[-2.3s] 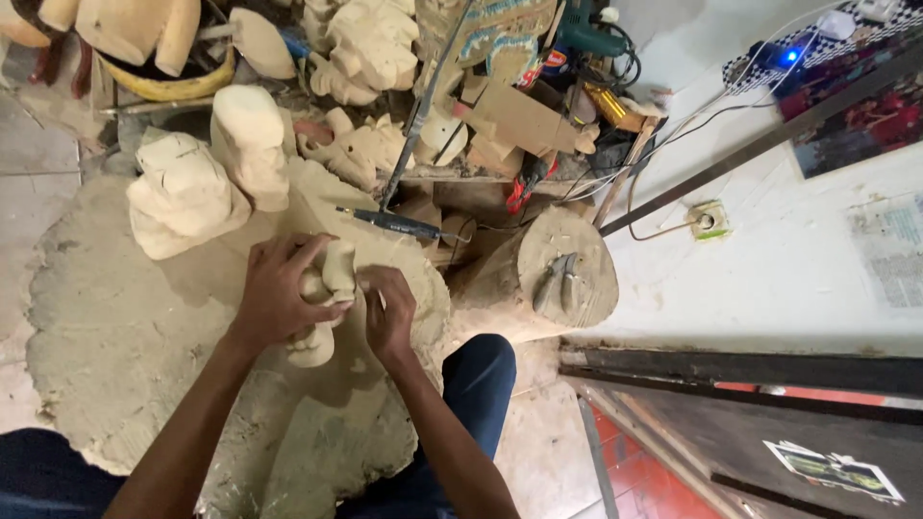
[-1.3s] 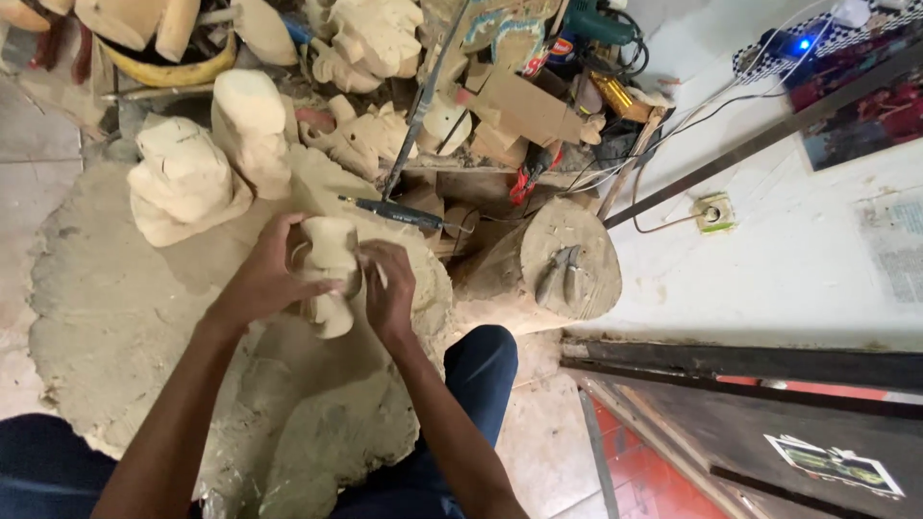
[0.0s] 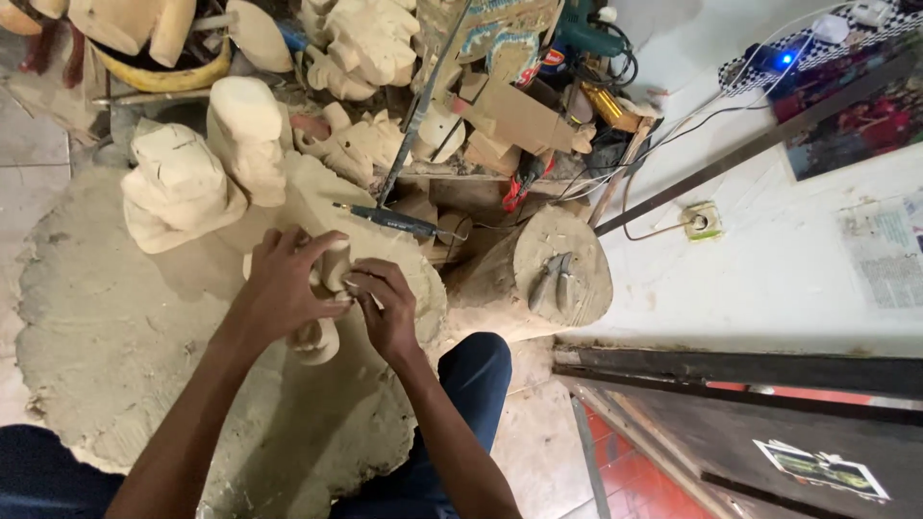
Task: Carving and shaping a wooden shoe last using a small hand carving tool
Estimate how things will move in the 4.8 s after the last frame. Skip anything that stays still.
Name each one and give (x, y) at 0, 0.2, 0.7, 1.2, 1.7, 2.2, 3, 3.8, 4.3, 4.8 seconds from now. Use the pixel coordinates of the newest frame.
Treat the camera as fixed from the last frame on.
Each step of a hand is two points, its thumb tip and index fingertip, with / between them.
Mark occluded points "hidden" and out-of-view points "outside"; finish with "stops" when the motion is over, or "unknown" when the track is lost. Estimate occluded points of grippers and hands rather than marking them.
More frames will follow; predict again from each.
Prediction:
left hand: (345, 307)/(342, 236) (352, 305)/(335, 232) (350, 307)/(329, 233) (356, 307)/(330, 237) (350, 303)/(325, 231) (353, 304)/(327, 232) (351, 303)/(330, 232) (351, 304)/(330, 231) (349, 303)/(323, 231) (336, 301)/(325, 221)
right hand: (354, 279)/(346, 274) (366, 276)/(357, 274) (365, 275)/(355, 275) (360, 273)/(351, 273) (356, 283)/(345, 282) (362, 278)/(350, 274) (371, 269)/(361, 266) (362, 268)/(352, 268) stops

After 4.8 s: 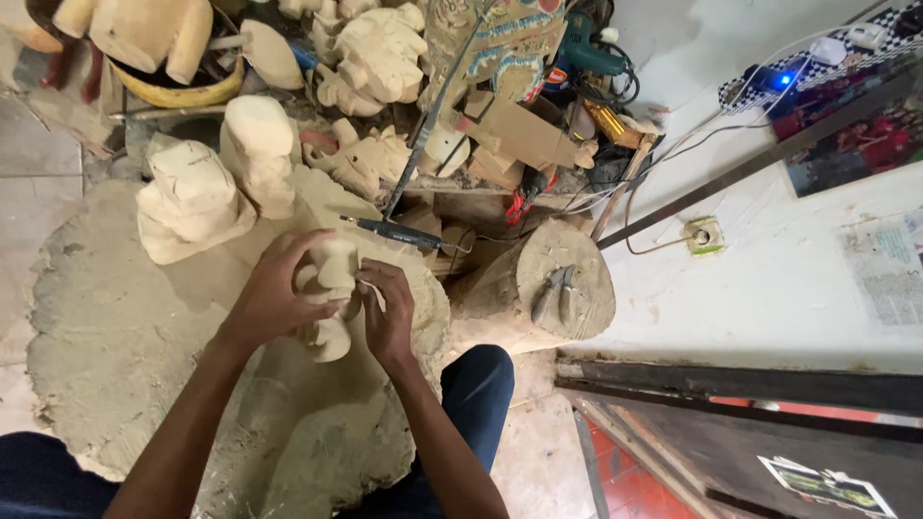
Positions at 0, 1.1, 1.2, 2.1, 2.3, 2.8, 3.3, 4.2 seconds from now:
small thin hand tool (folded sandpaper or scraper): (362, 283) (361, 291) (363, 292) (352, 286) (349, 283) (354, 283) (364, 281) (384, 270)
left hand: (342, 312)/(332, 234) (355, 307)/(337, 239) (352, 309)/(337, 241) (356, 289)/(333, 236) (355, 287)/(323, 236) (353, 290)/(331, 235) (353, 298)/(326, 243) (354, 309)/(342, 245)
right hand: (365, 280)/(359, 272) (369, 286)/(354, 284) (371, 285)/(357, 282) (364, 280)/(351, 277) (359, 279)/(348, 277) (362, 277)/(348, 275) (374, 273)/(366, 275) (389, 266)/(376, 261)

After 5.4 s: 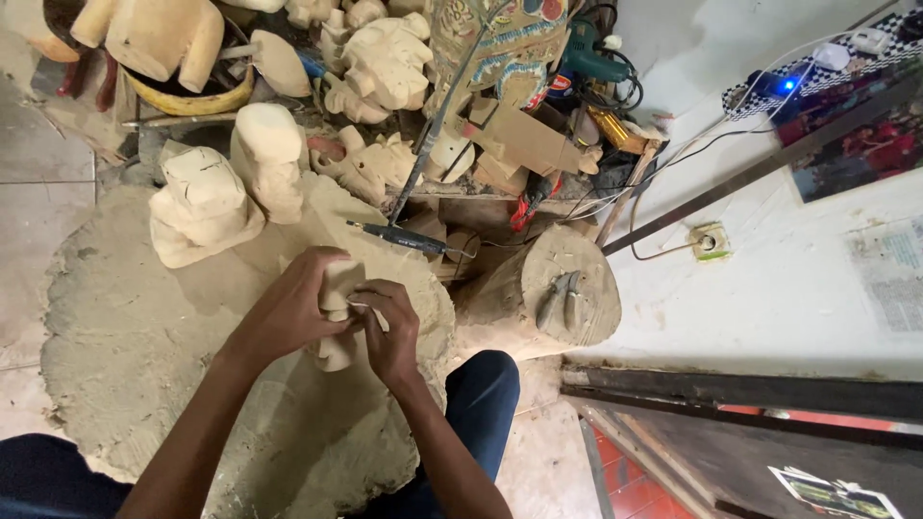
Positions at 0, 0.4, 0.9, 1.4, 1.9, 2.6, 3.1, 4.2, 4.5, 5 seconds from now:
small pale wooden carving: (336, 308) (336, 305) (332, 306) (330, 289) (338, 287) (330, 277) (330, 276) (336, 288) stops
small thin hand tool (folded sandpaper or scraper): (358, 304) (357, 288) (356, 294) (377, 291) (381, 277) (390, 274) (363, 281) (358, 301) (366, 296) (365, 296)
left hand: (353, 329)/(349, 260) (353, 324)/(342, 255) (349, 330)/(333, 253) (353, 305)/(312, 246) (335, 308)/(339, 244) (344, 297)/(317, 242) (350, 302)/(328, 236) (360, 342)/(357, 266) (361, 345)/(356, 273) (360, 337)/(356, 267)
right hand: (358, 301)/(351, 296) (359, 285)/(350, 279) (358, 291)/(350, 286) (380, 289)/(372, 285) (382, 276)/(375, 272) (387, 275)/(386, 270) (366, 278)/(359, 273) (358, 300)/(353, 298) (372, 292)/(364, 288) (370, 295)/(362, 293)

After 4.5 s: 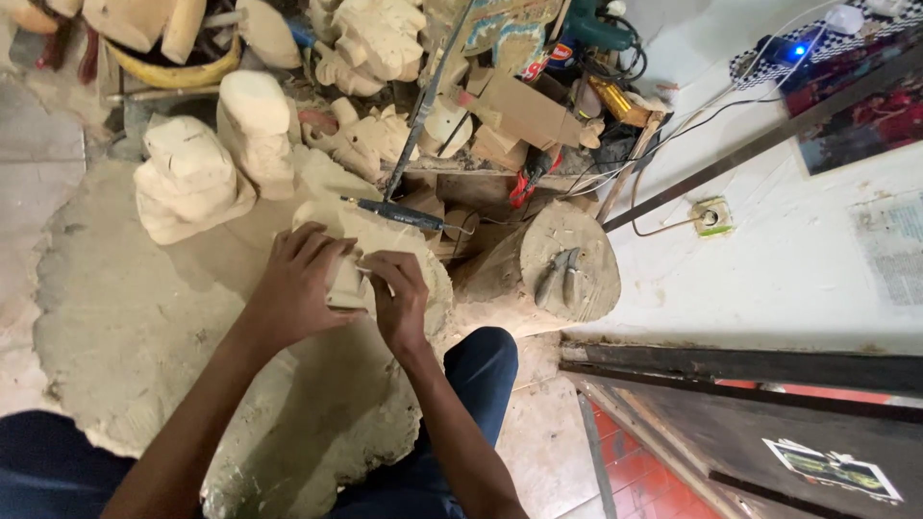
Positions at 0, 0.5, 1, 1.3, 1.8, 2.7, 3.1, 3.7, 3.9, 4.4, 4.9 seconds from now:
left hand: (360, 318)/(352, 245) (359, 310)/(353, 239) (351, 312)/(352, 229) (349, 314)/(356, 244) (350, 313)/(354, 244) (353, 322)/(360, 248) (352, 314)/(334, 236) (352, 310)/(346, 238) (355, 304)/(346, 233) (360, 310)/(352, 231) (360, 305)/(358, 224)

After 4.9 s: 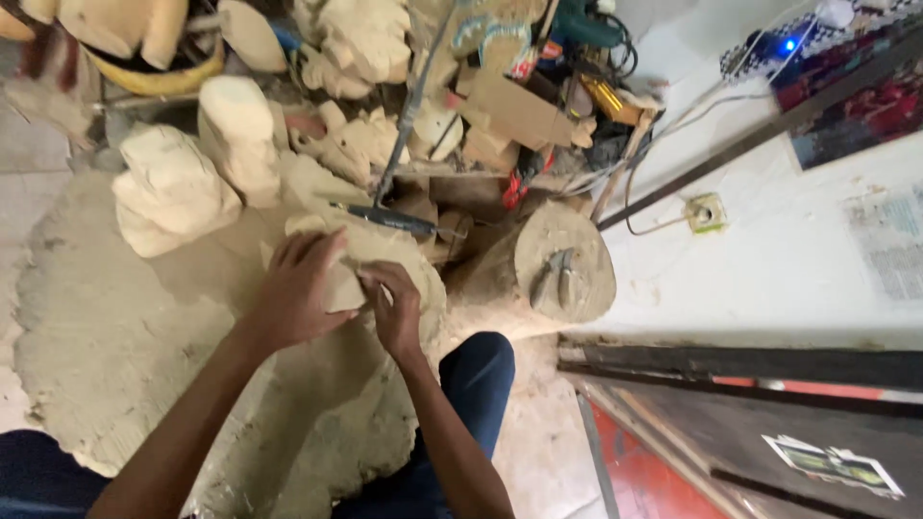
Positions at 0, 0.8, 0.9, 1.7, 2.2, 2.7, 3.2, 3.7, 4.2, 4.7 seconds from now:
small pale wooden carving: (327, 268) (322, 269) (324, 269) (313, 271) (315, 275) (313, 273) (312, 276) (313, 276) (310, 278) (318, 275)
small thin hand tool (folded sandpaper or scraper): (362, 275) (354, 282) (346, 291) (351, 277) (348, 265) (345, 265) (332, 262) (327, 264) (316, 274) (350, 261)
left hand: (349, 316)/(345, 234) (338, 321)/(312, 239) (335, 318)/(315, 238) (335, 326)/(301, 254) (342, 338)/(302, 262) (329, 325)/(277, 262) (336, 322)/(277, 245) (335, 331)/(287, 263) (340, 341)/(292, 273) (346, 321)/(286, 241)
right hand: (369, 274)/(358, 266) (362, 281)/(347, 275) (350, 289)/(338, 285) (354, 281)/(344, 279) (355, 269)/(345, 266) (356, 270)/(342, 263) (337, 264)/(328, 258) (327, 269)/(321, 267) (312, 287)/(304, 279) (357, 260)/(342, 254)

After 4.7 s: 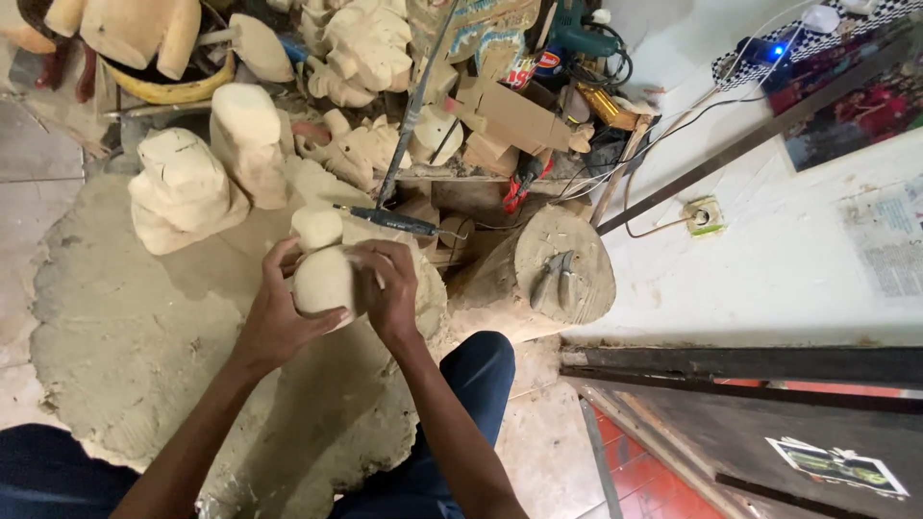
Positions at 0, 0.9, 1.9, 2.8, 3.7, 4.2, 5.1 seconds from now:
small pale wooden carving: (323, 270) (330, 275) (326, 276) (315, 266) (336, 280) (343, 270) (348, 267)
small thin hand tool (folded sandpaper or scraper): (353, 257) (345, 268) (339, 269) (347, 266) (352, 264) (358, 261) (363, 269)
left hand: (349, 314)/(293, 237) (355, 306)/(324, 244) (346, 318)/(328, 244) (342, 298)/(281, 232) (352, 323)/(333, 248) (364, 313)/(327, 241) (370, 318)/(346, 254)
right hand: (360, 256)/(346, 249) (351, 268)/(340, 264) (345, 275)/(337, 278) (353, 268)/(343, 263) (360, 267)/(350, 261) (364, 267)/(358, 259) (369, 270)/(361, 266)

